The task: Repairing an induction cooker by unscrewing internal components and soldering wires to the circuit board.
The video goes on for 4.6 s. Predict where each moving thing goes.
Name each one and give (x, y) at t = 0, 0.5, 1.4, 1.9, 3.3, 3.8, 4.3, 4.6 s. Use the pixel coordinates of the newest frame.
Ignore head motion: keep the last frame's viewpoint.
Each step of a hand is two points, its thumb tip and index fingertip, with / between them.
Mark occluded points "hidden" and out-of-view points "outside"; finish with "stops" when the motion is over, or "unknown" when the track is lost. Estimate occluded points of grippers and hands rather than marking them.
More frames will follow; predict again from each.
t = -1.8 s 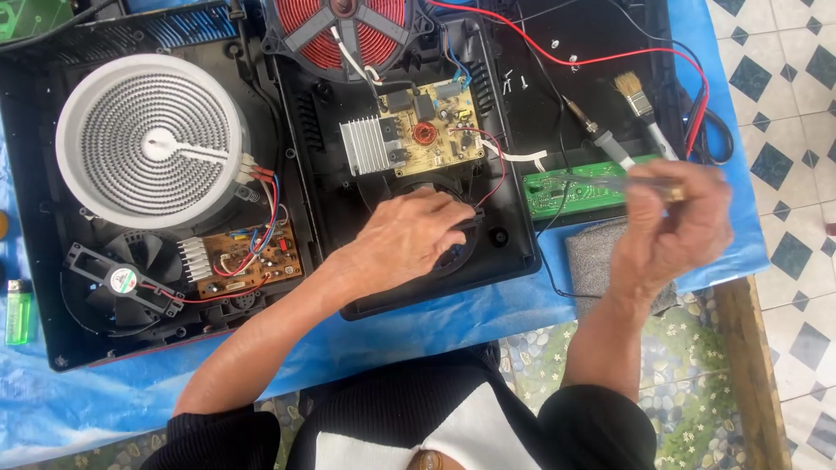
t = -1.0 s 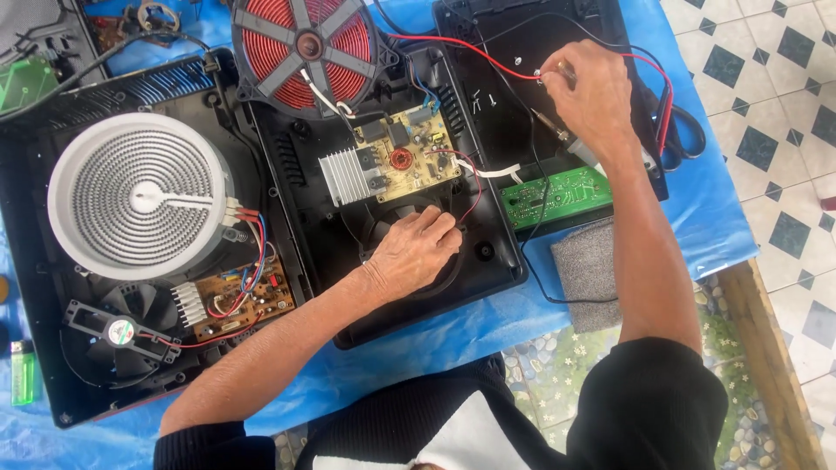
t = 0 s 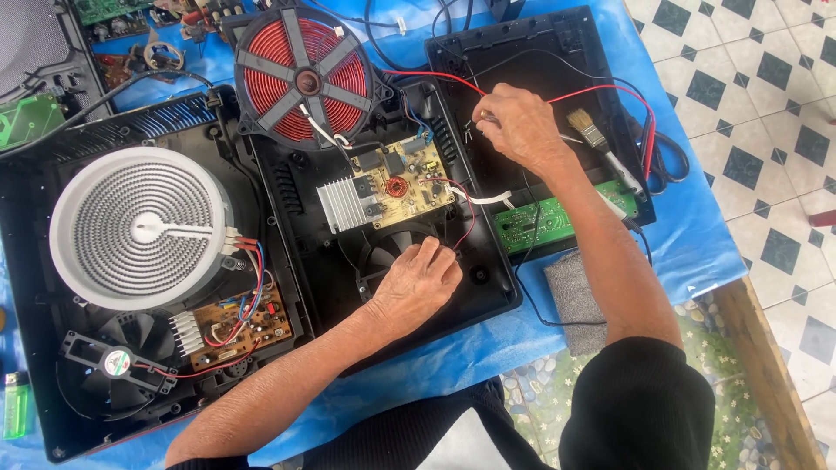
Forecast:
screwdriver with gold cap: (486, 116) (469, 111) (477, 119) (495, 102) (481, 118) (480, 125) (496, 126) (501, 137)
right hand: (480, 125)/(480, 122) (461, 123)/(476, 112) (471, 137)/(480, 126) (490, 115)/(491, 109) (482, 128)/(472, 120) (479, 134)/(471, 130) (495, 137)/(490, 132) (495, 152)/(497, 144)

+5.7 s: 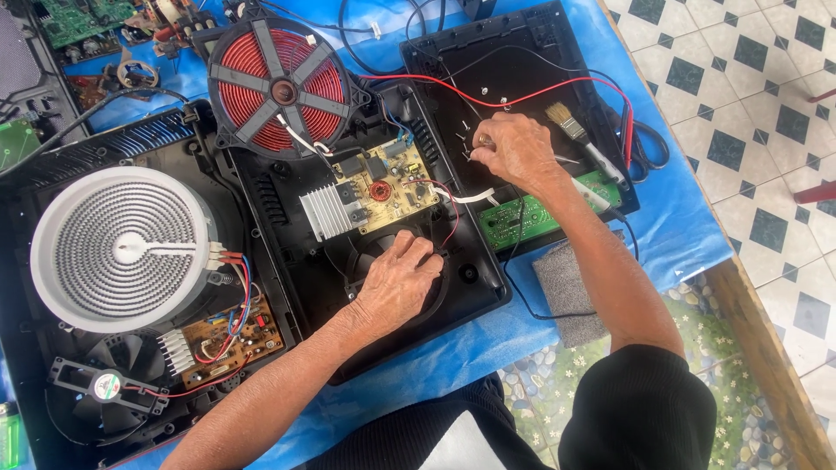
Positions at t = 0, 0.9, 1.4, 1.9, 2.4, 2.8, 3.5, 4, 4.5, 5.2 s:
screwdriver with gold cap: (482, 140) (479, 125) (462, 126) (507, 163) (468, 250) (458, 251) (447, 253) (447, 246) (460, 238) (448, 254)
small silver screw: hidden hidden hidden (483, 175) (449, 261) (439, 259) hidden hidden hidden hidden
left hand: (435, 270)/(431, 269) (435, 269)/(431, 270) (436, 270)/(431, 268) (431, 260)/(427, 269) (428, 279)/(423, 280) (442, 324)/(440, 292) (443, 318)/(441, 293) (443, 310)/(440, 292) stops
right hand: (476, 154)/(480, 151) (476, 136)/(474, 133) (463, 132)/(466, 129) (492, 176)/(485, 175) (454, 259)/(450, 255) (445, 257)/(442, 255) (447, 253)/(448, 251) (441, 253)/(448, 249) (446, 251)/(453, 253) (436, 251)/(457, 253)

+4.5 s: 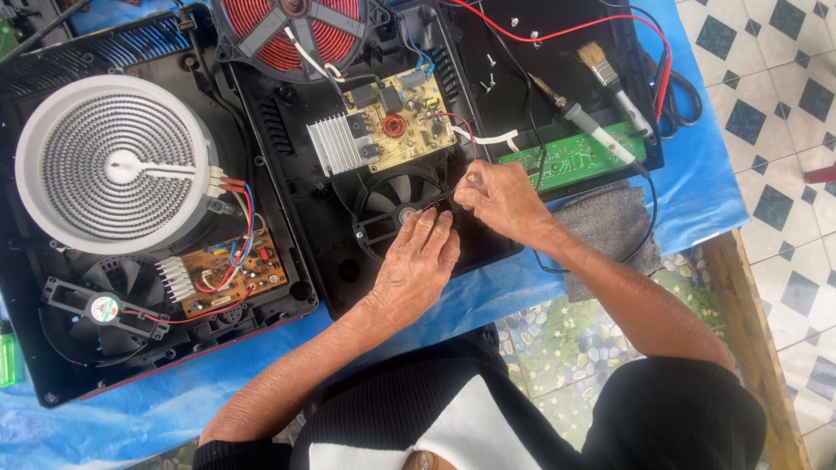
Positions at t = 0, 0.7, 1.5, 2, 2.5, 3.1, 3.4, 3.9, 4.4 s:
screwdriver with gold cap: (474, 181) (460, 197) (464, 209) (458, 207) (465, 213) (460, 201) (526, 170) (515, 205) (512, 200)
left hand: (448, 250)/(451, 234) (452, 251)/(450, 235) (455, 245)/(451, 230) (457, 251)/(448, 234) (453, 243)/(448, 233) (459, 246)/(453, 232) (454, 236)/(451, 217) (453, 212)/(453, 199) (450, 207)/(455, 202)
right hand: (457, 194)/(465, 197) (448, 192)/(470, 197) (462, 196)/(466, 199) (464, 194)/(474, 201) (465, 197)/(468, 200) (463, 202)/(470, 197) (493, 163)/(492, 175) (474, 215)/(480, 202) (472, 210)/(480, 201)

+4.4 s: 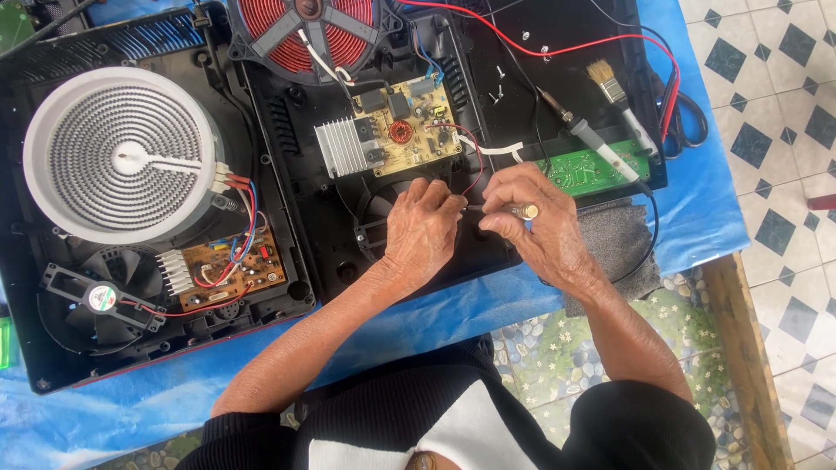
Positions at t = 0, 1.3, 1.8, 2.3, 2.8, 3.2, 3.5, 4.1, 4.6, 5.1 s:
screwdriver with gold cap: (517, 210) (484, 183) (498, 187) (499, 183) (494, 182) (489, 194) (484, 184) (494, 191) (496, 197) (499, 200)
left hand: (454, 214)/(460, 209) (482, 207)/(460, 212) (487, 204)/(470, 203) (493, 209)/(473, 202) (489, 203)/(472, 204) (487, 206)/(474, 210) (487, 207)/(465, 210) (485, 207)/(467, 209) (482, 210)/(470, 212) (474, 208)/(462, 212)
right hand: (477, 218)/(485, 210) (467, 189)/(479, 168) (484, 182)/(490, 170) (477, 180)/(494, 172) (478, 186)/(489, 173) (478, 194)/(475, 181) (471, 188)/(482, 171) (472, 197)/(491, 178) (482, 205)/(477, 190) (494, 206)/(479, 187)

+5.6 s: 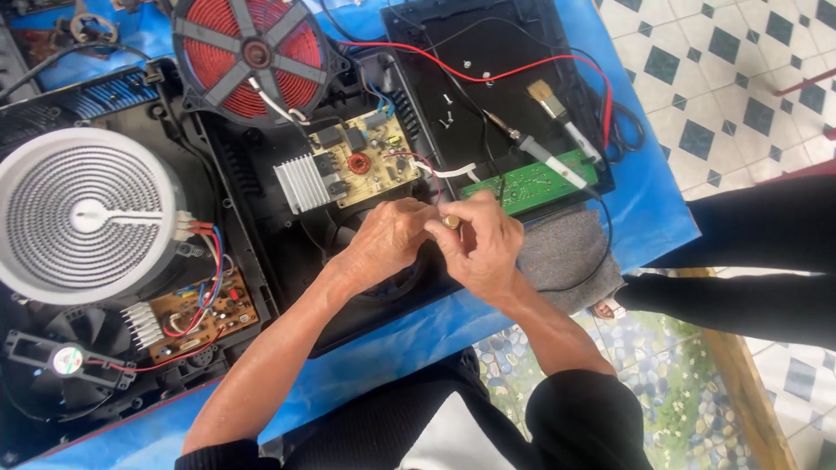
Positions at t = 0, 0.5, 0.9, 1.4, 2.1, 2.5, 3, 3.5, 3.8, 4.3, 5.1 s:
screwdriver with gold cap: (447, 221) (441, 213) (444, 225) (448, 213) (451, 207) (453, 218) (459, 226) (450, 203) (460, 218) (461, 221) (455, 206)
left hand: (437, 232)/(422, 238) (439, 232)/(428, 233) (441, 228)/(428, 234) (441, 229)/(434, 234) stops
right hand: (431, 223)/(445, 207) (431, 220)/(433, 202) (446, 233)/(428, 218) (427, 225)/(435, 204) (435, 213)/(442, 200) (438, 223)/(429, 209) (448, 223)/(457, 211) (431, 208)/(439, 194) (447, 224)/(450, 208) (448, 218)/(459, 204) (436, 215)/(445, 199)

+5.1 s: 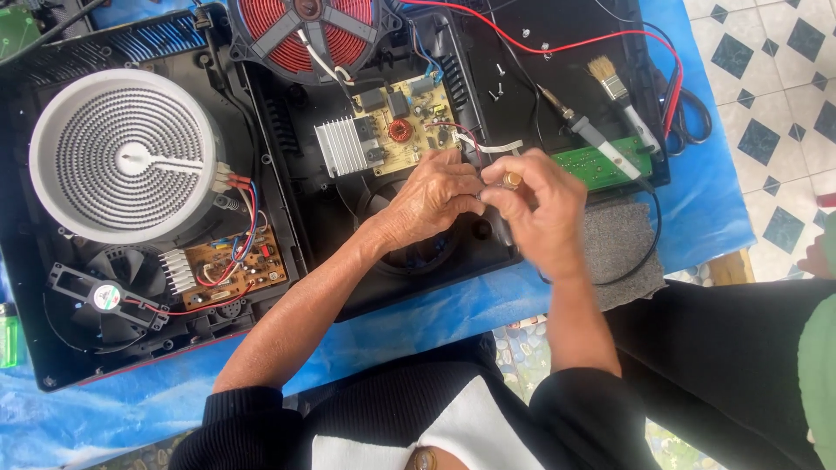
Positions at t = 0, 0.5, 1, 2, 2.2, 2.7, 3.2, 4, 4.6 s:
screwdriver with gold cap: (503, 183) (502, 179) (499, 181) (507, 186) (501, 192) (511, 200) (491, 178) (494, 172) (495, 179)
right hand: (482, 190)/(492, 175) (481, 182)/(495, 170) (484, 190)/(491, 175) (483, 183)/(499, 172) (489, 202)/(490, 180) (500, 191)/(517, 181) (465, 184)/(475, 167) (472, 175)/(486, 164) (476, 187)/(484, 173)

